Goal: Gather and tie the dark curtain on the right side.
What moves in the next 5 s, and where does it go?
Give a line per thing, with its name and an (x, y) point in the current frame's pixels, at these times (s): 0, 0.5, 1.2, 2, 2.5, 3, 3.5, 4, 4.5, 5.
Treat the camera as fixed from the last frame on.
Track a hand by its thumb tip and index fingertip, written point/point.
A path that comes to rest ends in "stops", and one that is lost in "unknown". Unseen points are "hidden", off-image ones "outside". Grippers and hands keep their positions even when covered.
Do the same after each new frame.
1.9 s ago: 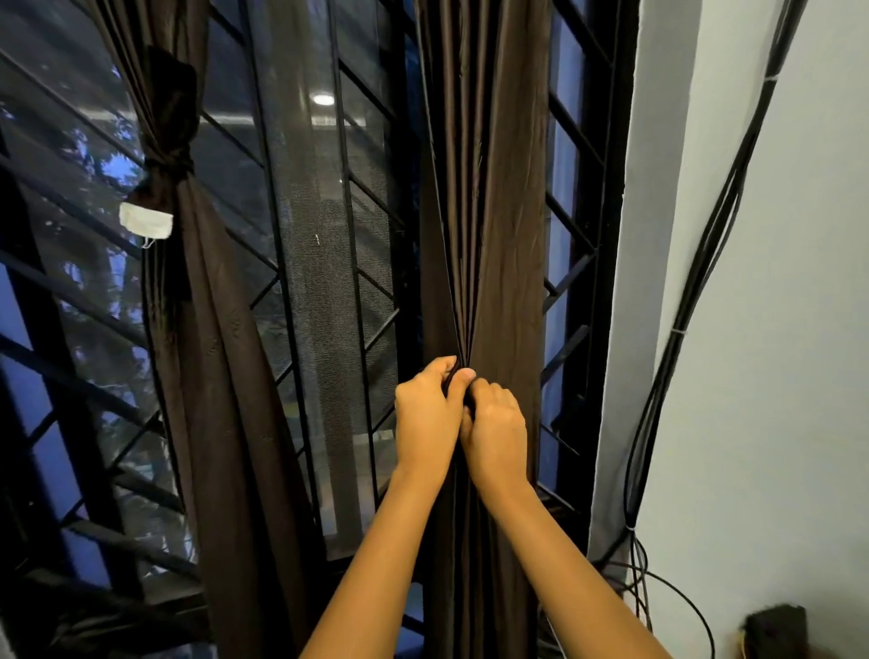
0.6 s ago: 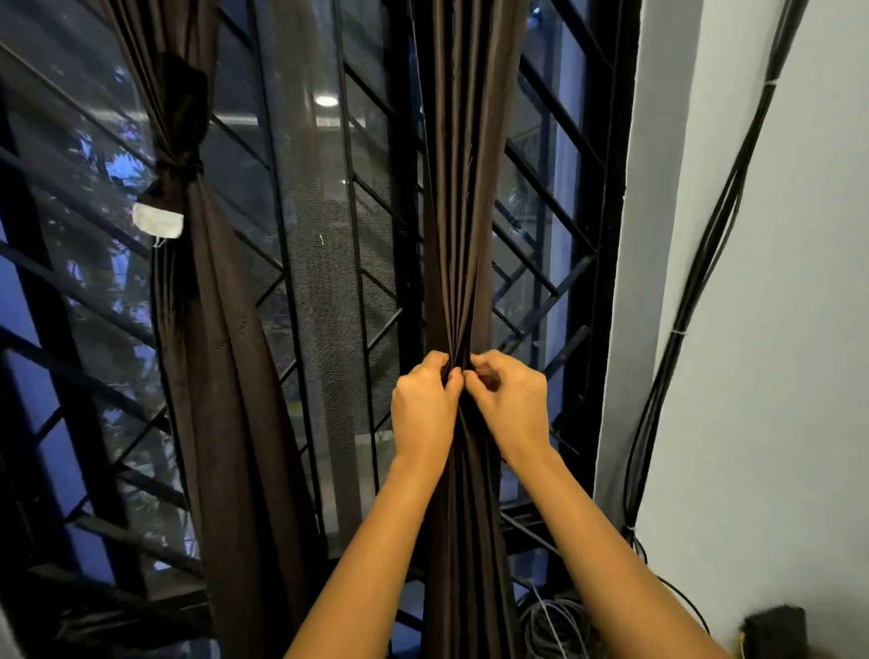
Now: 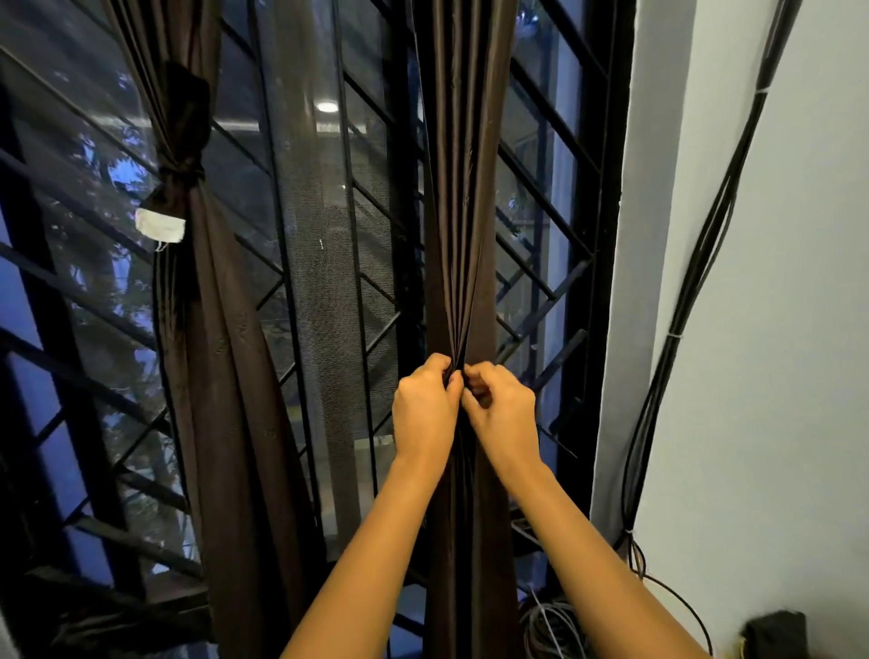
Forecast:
dark fabric curtain tieback: hidden hidden (447, 417) (450, 379) (453, 372) stops
left hand: (456, 369)/(447, 358) (454, 361)/(468, 382) (454, 359)/(450, 376) (439, 352)/(456, 368) (448, 361)/(449, 360) (448, 359)/(465, 366) (449, 363)/(457, 369) (449, 388)/(444, 380) (446, 376)/(440, 384) (435, 363)/(439, 385)
right hand: (464, 389)/(463, 372) (464, 379)/(461, 369) (462, 371)/(462, 362) (452, 371)/(468, 346) (457, 373)/(463, 359) (458, 378)/(458, 371) (458, 379)/(460, 357) (469, 377)/(479, 367) (436, 395)/(461, 383) (469, 373)/(464, 380)

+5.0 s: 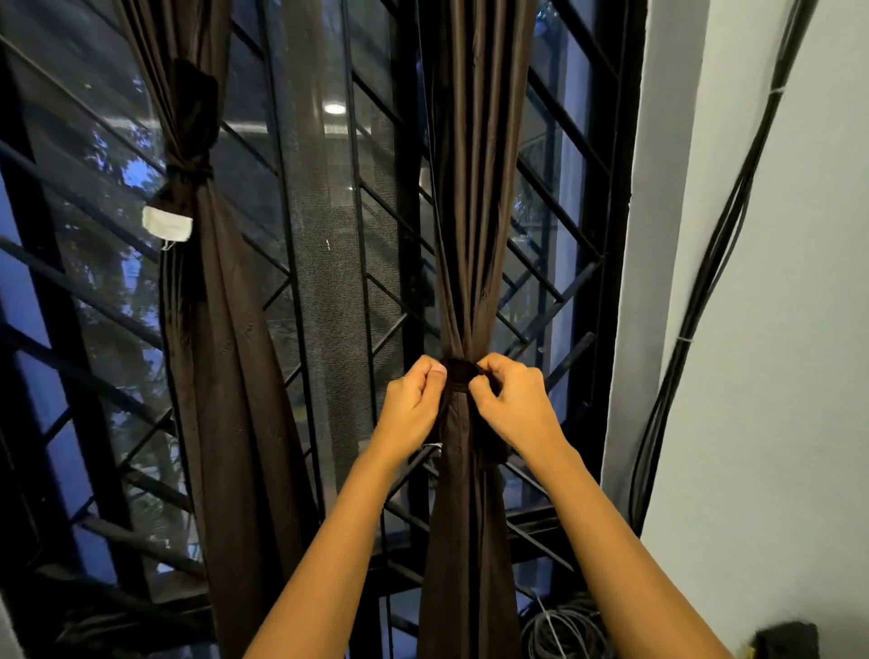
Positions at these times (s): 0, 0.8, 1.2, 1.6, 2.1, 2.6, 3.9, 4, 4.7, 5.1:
dark fabric curtain tieback: (462, 374) (460, 375) (465, 374) (463, 375) (475, 373) (469, 377) (467, 380) (466, 381) (467, 398) (461, 390)
left hand: (442, 365)/(446, 388) (436, 367)/(446, 375) (447, 362)/(452, 375) (432, 354)/(433, 360) (471, 370)/(463, 355) (475, 391)/(453, 350) (479, 405)/(460, 362) (484, 410)/(454, 360) (514, 407)/(469, 372) (493, 429)/(469, 425)
right hand: (476, 377)/(472, 383) (490, 381)/(473, 379) (490, 368)/(478, 382) (483, 369)/(468, 378) (493, 367)/(473, 374) (489, 381)/(486, 356) (479, 371)/(474, 384) (487, 373)/(483, 380) (479, 393)/(473, 397) (481, 389)/(476, 396)

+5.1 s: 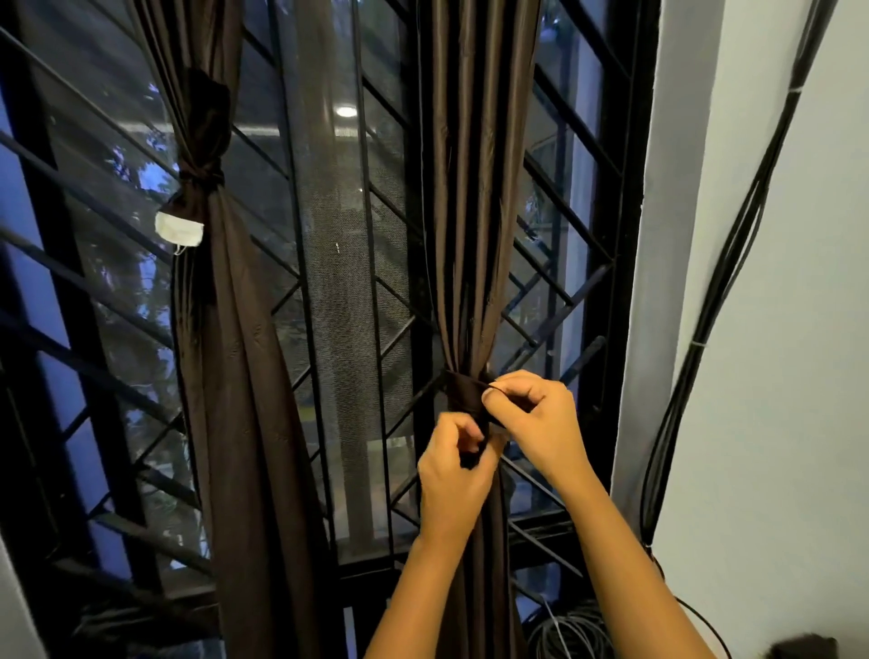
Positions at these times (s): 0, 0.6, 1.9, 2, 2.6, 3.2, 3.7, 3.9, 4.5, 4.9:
dark brown pleated curtain: (468, 351) (472, 350) (454, 347) (453, 347) (445, 349) (458, 348) (476, 349) (474, 347) (477, 340) (477, 336)
dark fabric curtain tieback: (467, 394) (471, 394) (453, 385) (453, 385) (442, 387) (452, 395) (472, 393) (473, 388) (484, 375) (483, 384)
left hand: (500, 434)/(475, 430) (475, 402)/(492, 394) (458, 388)/(453, 401) (456, 392)/(448, 405) (458, 409)/(456, 411) (435, 382)/(428, 365) (466, 409)/(474, 393) (464, 407)/(474, 397) (474, 378)/(466, 357) (475, 366)/(470, 366)
right hand: (487, 394)/(483, 401) (486, 402)/(475, 403) (458, 406)/(468, 427) (459, 407)/(450, 427) (440, 381)/(441, 396) (458, 391)/(444, 390) (480, 385)/(476, 384) (484, 380)/(477, 376) (494, 355)/(478, 381) (481, 370)/(471, 379)

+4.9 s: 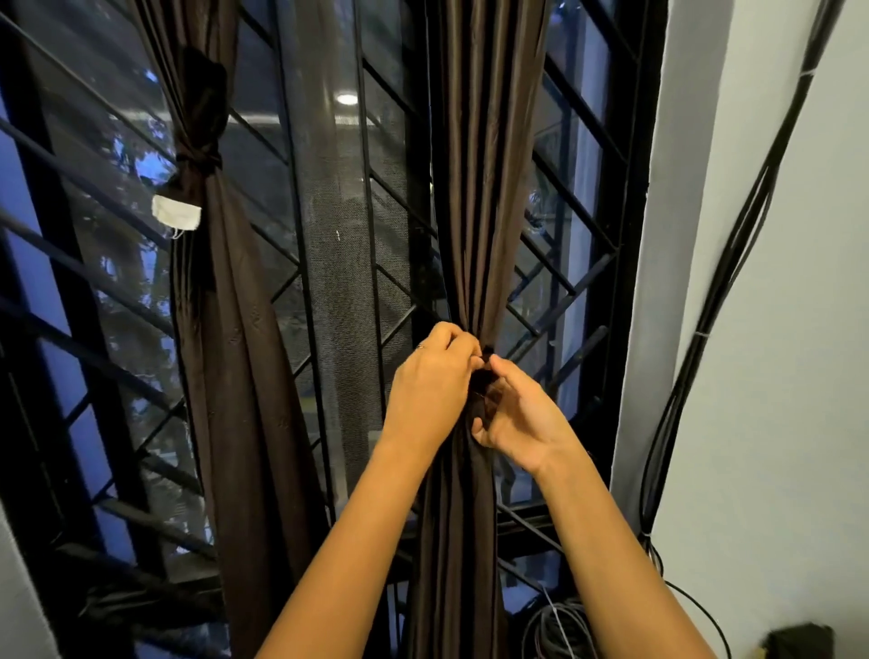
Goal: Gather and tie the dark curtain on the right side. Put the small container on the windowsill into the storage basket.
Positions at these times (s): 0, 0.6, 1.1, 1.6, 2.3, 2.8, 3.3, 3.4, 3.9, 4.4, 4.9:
dark brown pleated curtain: (478, 323) (482, 311) (491, 320) (481, 324) (470, 306) (471, 309) (471, 306) (472, 305) outside stops
dark fabric curtain tieback: (483, 371) (490, 361) (495, 357) (484, 368) (488, 360) (487, 364) (488, 366) (489, 365) (473, 359) (473, 359) hidden
left hand: (476, 353)/(471, 353) (474, 355)/(485, 331) (462, 293)/(459, 294) (510, 363)/(484, 359) (469, 329)/(462, 316) (467, 329)/(456, 320) (470, 325)/(459, 318) (475, 328)/(462, 321) (449, 412)/(435, 400) (339, 609)/(329, 601) outside
right hand: (482, 358)/(471, 367) (481, 383)/(472, 375) (494, 367)/(501, 386) (486, 388)/(492, 405) (463, 396)/(484, 407) (469, 411)/(483, 415) (468, 410)/(483, 420) (471, 406)/(477, 403) (453, 487)/(455, 488) outside outside

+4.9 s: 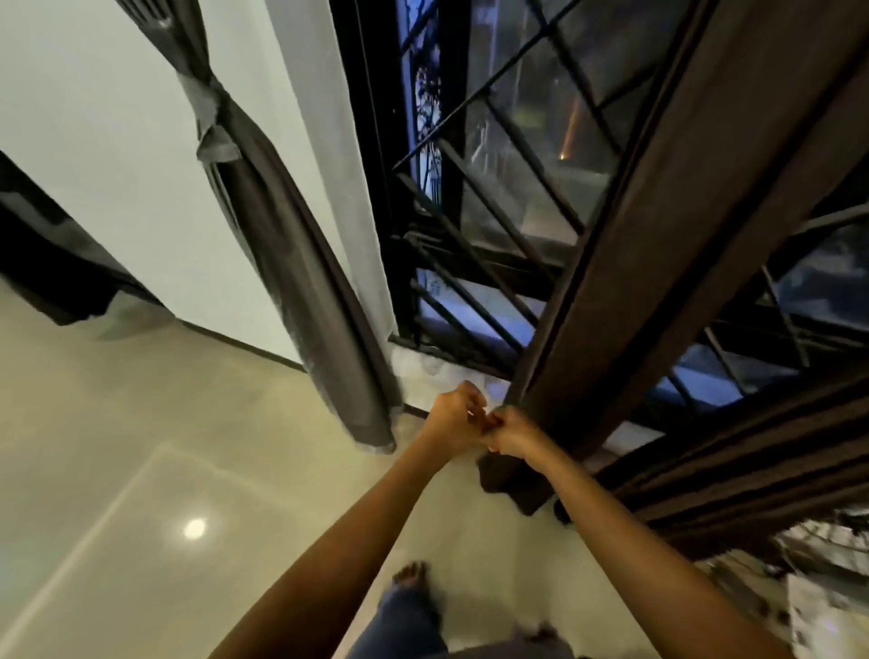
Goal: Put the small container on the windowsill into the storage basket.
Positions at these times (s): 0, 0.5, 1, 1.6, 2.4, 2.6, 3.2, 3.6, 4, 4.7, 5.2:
small clear glass cup: (433, 363) (433, 363) (433, 363) (432, 367) (428, 420) (458, 454) outside outside outside outside outside
left hand: (483, 420)/(479, 406) (394, 394)/(403, 391) (421, 384)/(415, 372) (442, 371)/(421, 357) (432, 439)/(425, 408) (460, 480)/(457, 438) outside/(729, 654) outside outside outside (643, 552)/(647, 549)
right hand: (476, 438)/(484, 439) (421, 405)/(424, 403) (425, 395)/(426, 390) (437, 398)/(439, 401) (443, 456)/(443, 447) (470, 497)/(472, 489) outside outside outside outside (661, 571)/(662, 561)

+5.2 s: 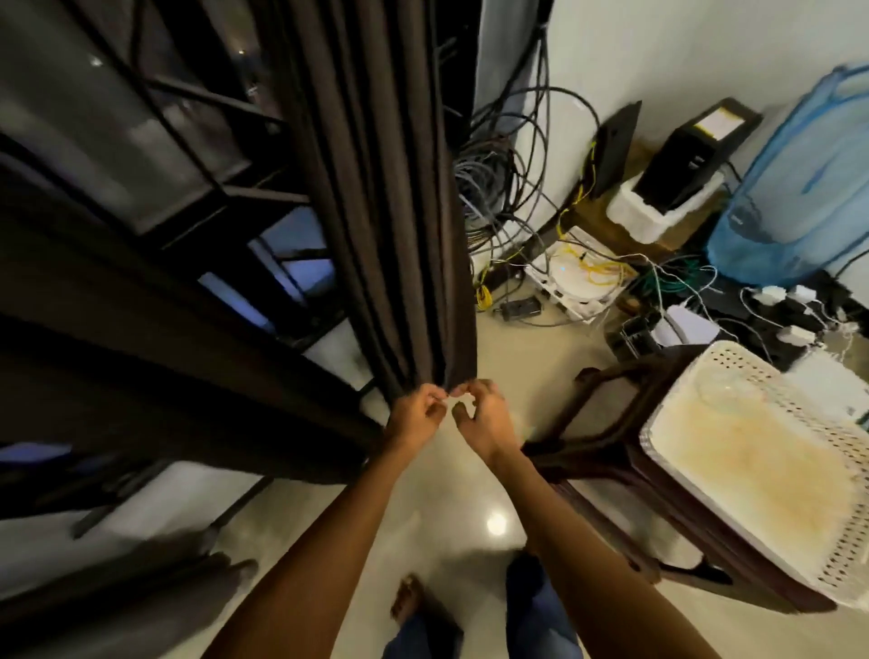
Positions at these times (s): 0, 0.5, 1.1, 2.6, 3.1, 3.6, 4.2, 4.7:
dark brown curtain with white tag: (156, 353) (57, 364) (116, 525) (306, 423) stops
small clear glass cup: (307, 358) (307, 358) (307, 358) (432, 422) (706, 430) (844, 457) (800, 432) (812, 439)
left hand: (441, 406)/(441, 399) (283, 392)/(240, 379) (319, 375)/(279, 378) (446, 457)/(420, 411) (721, 474)/(693, 409) (835, 483)/(806, 421) (750, 459)/(745, 449) (712, 436)/(705, 429)
right hand: (459, 406)/(452, 398) (336, 416)/(334, 405) (339, 386)/(338, 383) (471, 454)/(482, 420) (690, 464)/(723, 420) (806, 468)/(856, 454) (766, 446)/(811, 434) (757, 460)/(777, 424)

